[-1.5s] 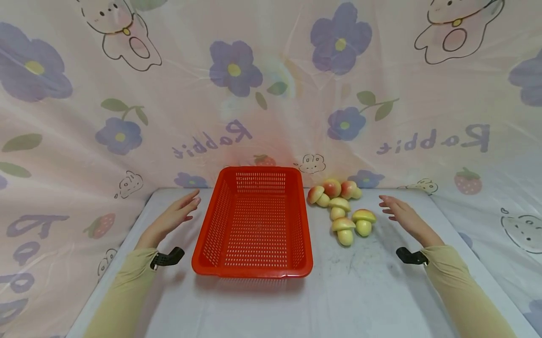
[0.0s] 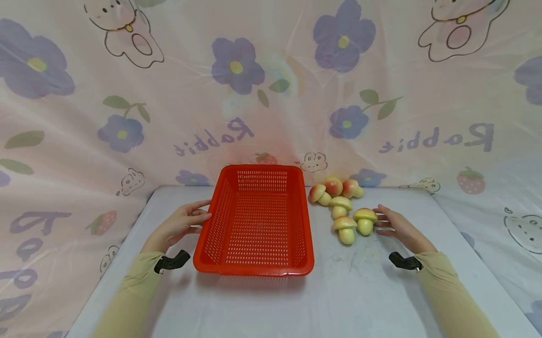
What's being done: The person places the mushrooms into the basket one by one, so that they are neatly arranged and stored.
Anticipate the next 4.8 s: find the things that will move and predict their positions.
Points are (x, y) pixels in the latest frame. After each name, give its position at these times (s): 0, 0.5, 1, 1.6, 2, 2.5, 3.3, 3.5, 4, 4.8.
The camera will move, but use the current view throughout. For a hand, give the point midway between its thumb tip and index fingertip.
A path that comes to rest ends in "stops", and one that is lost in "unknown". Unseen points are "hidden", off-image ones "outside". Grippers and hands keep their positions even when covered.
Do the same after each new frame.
yellow toy mushroom: (366, 221) (366, 221) (365, 221) (365, 220) (365, 221) (369, 218) (357, 200) (349, 197) (326, 189) (286, 188)
right hand: (380, 209) (377, 211) (372, 213) (371, 213) (371, 213) (375, 210) (362, 193) (355, 189) (330, 182) (288, 182)

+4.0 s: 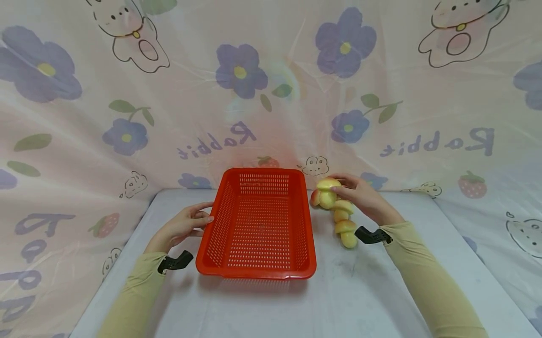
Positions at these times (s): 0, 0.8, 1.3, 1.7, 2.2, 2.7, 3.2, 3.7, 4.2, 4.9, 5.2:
yellow toy mushroom: (328, 192) (288, 191) (269, 193) (256, 198) (246, 204) (245, 210) (242, 215) stops
right hand: (332, 185) (291, 185) (271, 187) (258, 192) (248, 197) (247, 204) (243, 210) (244, 207) (244, 206) (261, 182) (276, 172)

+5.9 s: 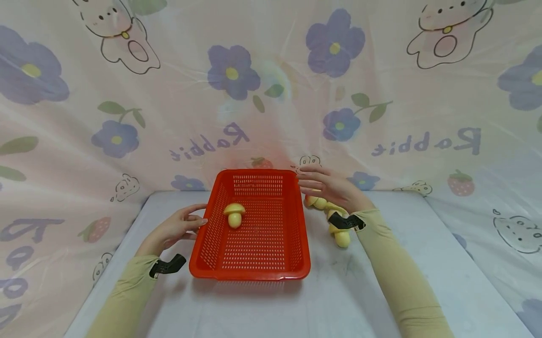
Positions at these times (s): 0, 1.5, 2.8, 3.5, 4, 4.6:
right hand: (306, 172) (361, 207) (353, 222) (347, 225) stops

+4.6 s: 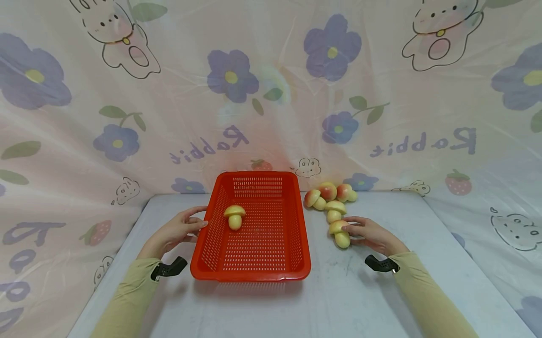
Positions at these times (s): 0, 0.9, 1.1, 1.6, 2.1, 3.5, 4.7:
yellow toy mushroom: (340, 233) (343, 235) (344, 235) (345, 234) (344, 232) (336, 218) (317, 205)
right hand: (346, 226) (349, 227) (350, 228) (352, 226) (351, 224) (343, 209) (324, 196)

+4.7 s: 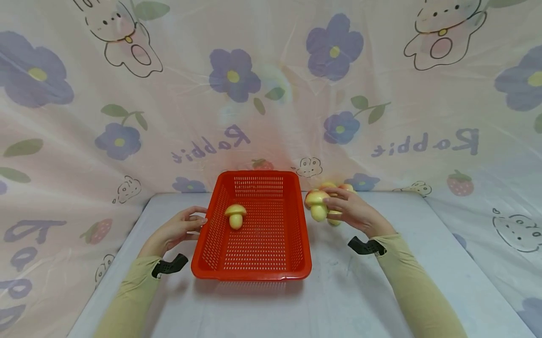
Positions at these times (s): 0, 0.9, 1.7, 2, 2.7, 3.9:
yellow toy mushroom: (318, 205) (294, 199) (268, 201) (265, 197) (258, 195) (255, 205)
right hand: (325, 196) (299, 191) (274, 193) (270, 189) (263, 187) (258, 198)

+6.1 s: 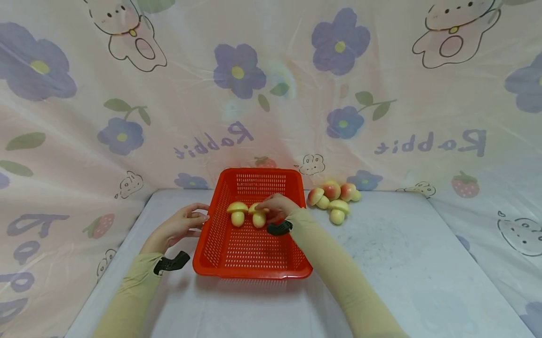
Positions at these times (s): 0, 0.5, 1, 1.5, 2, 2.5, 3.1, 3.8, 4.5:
right hand: (257, 210) (260, 207) (263, 205) (262, 205) (263, 202) (269, 192) (277, 180) (311, 174) (343, 184)

